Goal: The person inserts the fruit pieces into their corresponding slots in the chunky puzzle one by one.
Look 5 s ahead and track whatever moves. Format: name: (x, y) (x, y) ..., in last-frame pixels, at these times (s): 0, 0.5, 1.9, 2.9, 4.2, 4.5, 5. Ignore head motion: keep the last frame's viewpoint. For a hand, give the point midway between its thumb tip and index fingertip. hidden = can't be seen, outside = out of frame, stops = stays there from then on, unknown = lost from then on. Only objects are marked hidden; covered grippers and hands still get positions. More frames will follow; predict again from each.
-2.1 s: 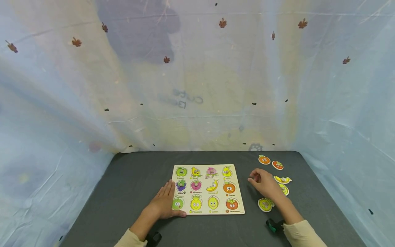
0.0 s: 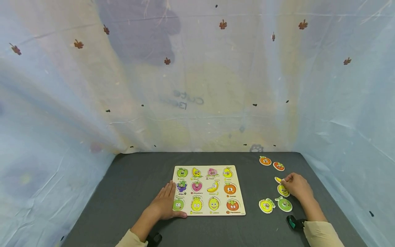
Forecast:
yellow banana puzzle piece: (280, 180) (277, 178) (250, 180) (229, 184) (214, 189) stops
right hand: (284, 183) (280, 180) (251, 181) (228, 185) (213, 189) stops

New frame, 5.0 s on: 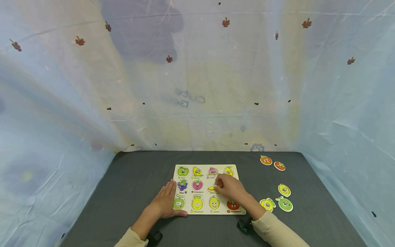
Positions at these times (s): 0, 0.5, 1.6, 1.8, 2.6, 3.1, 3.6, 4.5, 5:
right hand: (213, 188) (213, 188) (216, 189) (218, 188) (231, 181) (240, 175) (249, 171) (263, 163) (265, 161)

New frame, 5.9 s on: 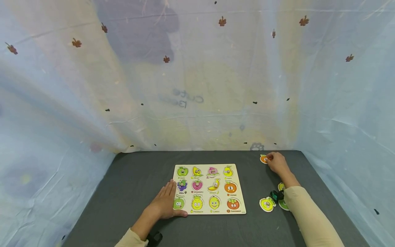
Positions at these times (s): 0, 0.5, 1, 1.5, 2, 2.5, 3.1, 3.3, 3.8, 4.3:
orange fruit puzzle piece: (265, 159) (265, 159) (263, 162) (259, 164) (254, 165) (248, 168) (243, 174) (241, 176) (235, 184) (231, 187)
right hand: (265, 159) (265, 160) (263, 163) (259, 165) (253, 165) (247, 169) (241, 175) (239, 177) (233, 185) (230, 188)

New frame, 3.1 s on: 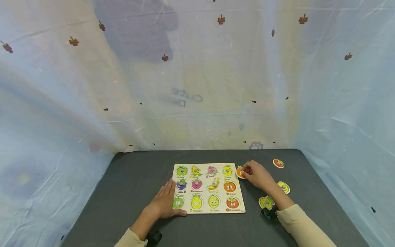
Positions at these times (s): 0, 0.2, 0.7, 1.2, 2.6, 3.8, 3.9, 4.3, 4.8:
orange fruit puzzle piece: (242, 173) (240, 175) (234, 183) (230, 186) stops
right hand: (240, 174) (238, 176) (232, 185) (229, 187) (228, 187) (235, 190) (237, 190) (243, 190) (250, 190)

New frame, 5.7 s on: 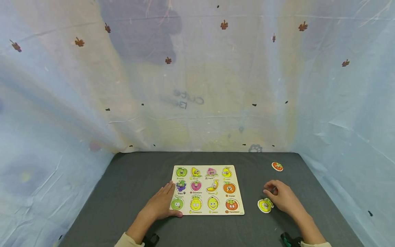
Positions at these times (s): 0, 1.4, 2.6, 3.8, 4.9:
green round fruit puzzle piece: hidden (282, 205) (282, 203) (253, 191) (226, 192)
right hand: (262, 193) (276, 201) (280, 202) (251, 191) (224, 194)

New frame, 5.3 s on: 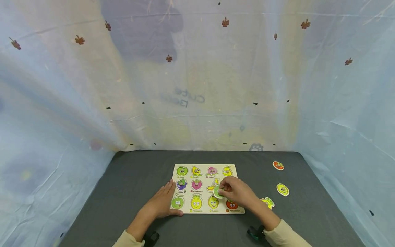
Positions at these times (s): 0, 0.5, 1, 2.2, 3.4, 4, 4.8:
green round fruit puzzle piece: (219, 192) (211, 194) (201, 194) (185, 200) (177, 202) stops
right hand: (217, 193) (209, 195) (200, 195) (183, 199) (175, 203) (176, 202) (186, 201)

